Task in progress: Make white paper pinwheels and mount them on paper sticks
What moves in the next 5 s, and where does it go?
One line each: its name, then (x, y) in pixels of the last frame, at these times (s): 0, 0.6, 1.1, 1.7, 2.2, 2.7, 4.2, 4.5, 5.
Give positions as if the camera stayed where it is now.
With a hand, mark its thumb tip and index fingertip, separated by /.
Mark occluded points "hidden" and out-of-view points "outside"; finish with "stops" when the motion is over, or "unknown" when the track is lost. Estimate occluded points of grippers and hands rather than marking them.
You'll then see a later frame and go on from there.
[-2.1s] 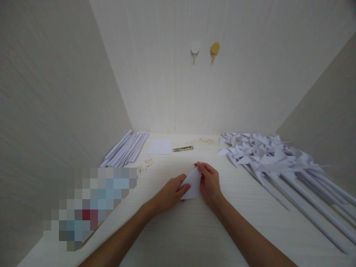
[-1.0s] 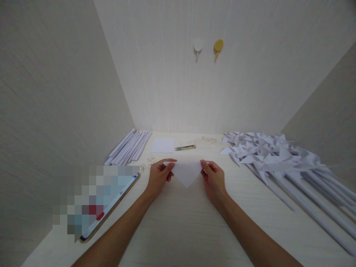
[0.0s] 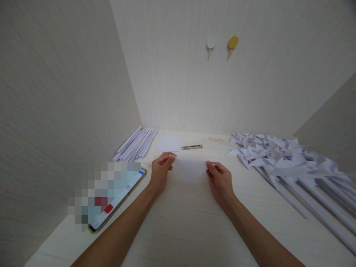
left hand: (176, 156)/(176, 159) (172, 155)/(172, 157) (171, 153)/(179, 155) (178, 156)/(182, 159) (182, 158)/(184, 159) (179, 155)/(184, 160) (177, 156)/(184, 160) (180, 157)/(184, 165) (182, 159)/(183, 165)
right hand: (207, 162)/(208, 164) (205, 163)/(206, 166) (205, 162)/(206, 167) (208, 159)/(201, 161) (202, 163)/(198, 162) (201, 163)/(198, 162) (210, 158)/(202, 162) (207, 159)/(203, 168) (208, 159)/(206, 164)

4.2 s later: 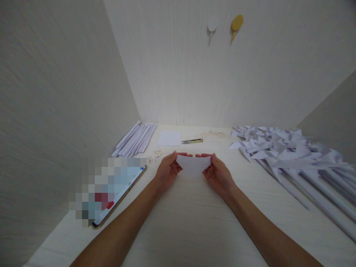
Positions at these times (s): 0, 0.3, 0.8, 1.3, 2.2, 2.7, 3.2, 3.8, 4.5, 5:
white paper square: (194, 165) (193, 169) (195, 168) (197, 166) (200, 186) (204, 182) (218, 170) (196, 165) (185, 182) (191, 194)
left hand: (177, 150)/(185, 154) (180, 151)/(185, 159) (183, 153)/(184, 159) (186, 157)/(186, 161) (199, 170)/(191, 179) (201, 173)/(193, 182) (199, 170)/(189, 181) (180, 153)/(181, 160) (184, 156)/(182, 166) (189, 158)/(189, 174)
right hand: (211, 151)/(204, 155) (209, 153)/(204, 162) (210, 152)/(208, 158) (212, 153)/(210, 156) (201, 161)/(201, 160) (208, 158)/(208, 154) (225, 153)/(227, 149) (210, 158)/(218, 162) (190, 177)/(194, 186) (187, 173)/(194, 183)

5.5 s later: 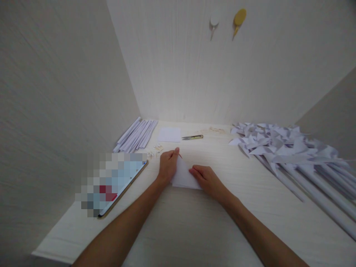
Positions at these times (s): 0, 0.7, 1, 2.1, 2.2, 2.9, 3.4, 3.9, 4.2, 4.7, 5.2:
white paper square: (183, 176) (189, 179) (189, 179) (193, 173) (193, 173) (195, 168) (201, 167) (204, 165) (208, 167) (214, 169) (201, 163)
left hand: (178, 147)/(179, 161) (178, 148)/(180, 162) (183, 148)/(184, 163) (190, 153)/(195, 155) (190, 154)/(194, 155) (192, 152)/(194, 154) (193, 156)/(195, 155) (202, 171)/(202, 161) (195, 170)/(207, 155) (190, 177)/(217, 164) (198, 166)/(201, 161)
right hand: (189, 169)/(197, 180) (209, 163)/(211, 176) (197, 177)/(209, 186) (198, 171)/(207, 181) (198, 172)/(206, 182) (202, 171)/(196, 169) (209, 160)/(205, 164) (209, 161)/(204, 161) (211, 160)/(208, 159) (211, 160)/(209, 156) (204, 167)/(203, 161)

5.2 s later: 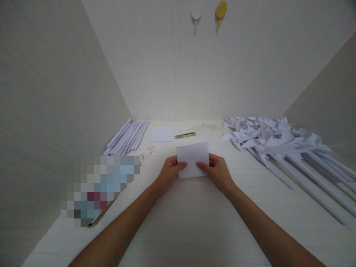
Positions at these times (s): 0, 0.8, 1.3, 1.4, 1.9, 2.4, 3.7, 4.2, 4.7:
white paper square: (193, 160) (187, 156) (191, 154) (189, 154) (195, 157) (190, 159) (203, 162) (201, 162) (197, 163)
left hand: (189, 164)/(192, 158) (172, 148)/(175, 149) (170, 150)/(171, 148) (170, 149)/(170, 148) (175, 154)/(172, 153) (170, 152)/(168, 149) (182, 162)/(182, 147) (185, 164)/(185, 150) (191, 161)/(196, 163)
right hand: (195, 164)/(195, 159) (197, 162)/(200, 154) (208, 155)/(209, 147) (208, 154)/(208, 148) (213, 152)/(213, 146) (212, 159)/(210, 151) (224, 145)/(213, 147) (205, 156)/(205, 152) (201, 156)/(198, 146)

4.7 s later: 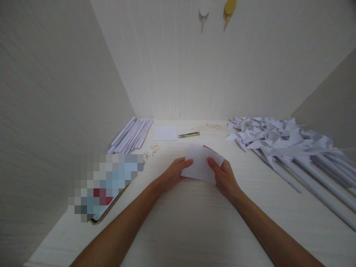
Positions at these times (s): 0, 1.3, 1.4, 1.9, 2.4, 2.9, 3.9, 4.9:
white paper square: (201, 163) (190, 165) (189, 164) (194, 180) (191, 184) (189, 167) (194, 163) (198, 164)
left hand: (196, 161)/(201, 163) (190, 156)/(190, 156) (191, 157)/(190, 157) (200, 177)/(203, 169) (194, 161)/(196, 169) (184, 149)/(189, 155) (186, 150)/(191, 154) (189, 151)/(189, 158)
right hand: (206, 157)/(203, 146) (190, 182)/(190, 152) (190, 179)/(190, 153) (196, 171)/(191, 151) (196, 174)/(187, 159) (205, 163)/(196, 151) (208, 155)/(205, 155) (214, 154)/(216, 156)

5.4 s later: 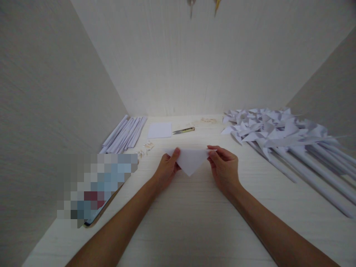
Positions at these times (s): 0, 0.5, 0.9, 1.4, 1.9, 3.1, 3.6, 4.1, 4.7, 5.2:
white paper square: (191, 160) (189, 161) (188, 160) (186, 158) (186, 159) (184, 156) stops
left hand: (181, 146)/(184, 154) (181, 146)/(181, 154) (181, 146)/(181, 154) (179, 145)/(182, 152) (178, 146)/(179, 156) (167, 141)/(170, 140) (165, 141)/(169, 140) (163, 142)/(168, 142) (163, 140)/(168, 138) (164, 140)/(168, 139)
right hand: (206, 151)/(207, 148) (205, 152)/(207, 153) (206, 151)/(207, 156) (201, 152)/(200, 149) (201, 151)/(199, 153) (199, 151)/(200, 153) (199, 152)/(199, 153) (196, 155)/(195, 153) (198, 154)/(196, 151) (200, 154)/(197, 151)

